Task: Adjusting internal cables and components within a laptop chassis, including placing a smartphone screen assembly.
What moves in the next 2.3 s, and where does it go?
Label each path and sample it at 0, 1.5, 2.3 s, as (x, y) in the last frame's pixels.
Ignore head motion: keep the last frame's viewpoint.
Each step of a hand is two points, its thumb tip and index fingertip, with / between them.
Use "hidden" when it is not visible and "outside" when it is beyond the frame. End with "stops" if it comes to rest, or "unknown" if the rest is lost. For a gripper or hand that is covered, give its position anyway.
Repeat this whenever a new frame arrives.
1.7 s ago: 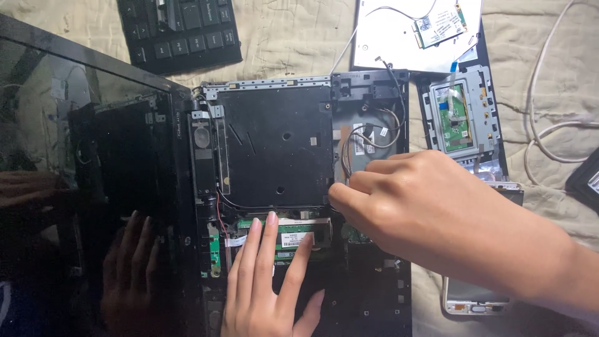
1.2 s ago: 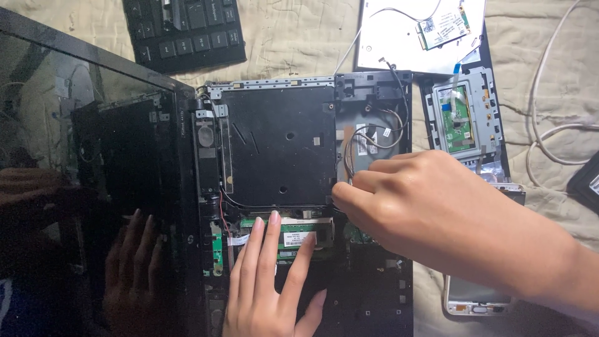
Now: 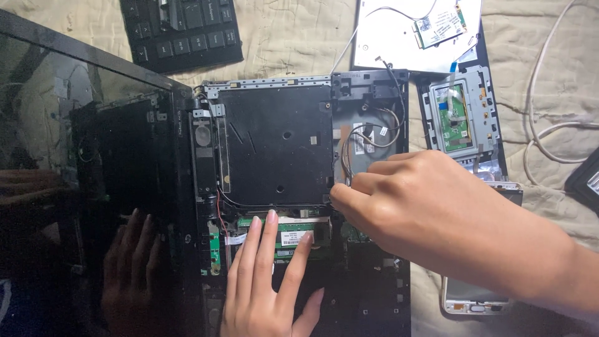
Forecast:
right hand: (366, 211)/(371, 208) (362, 210)/(369, 208) (354, 164)/(333, 142)

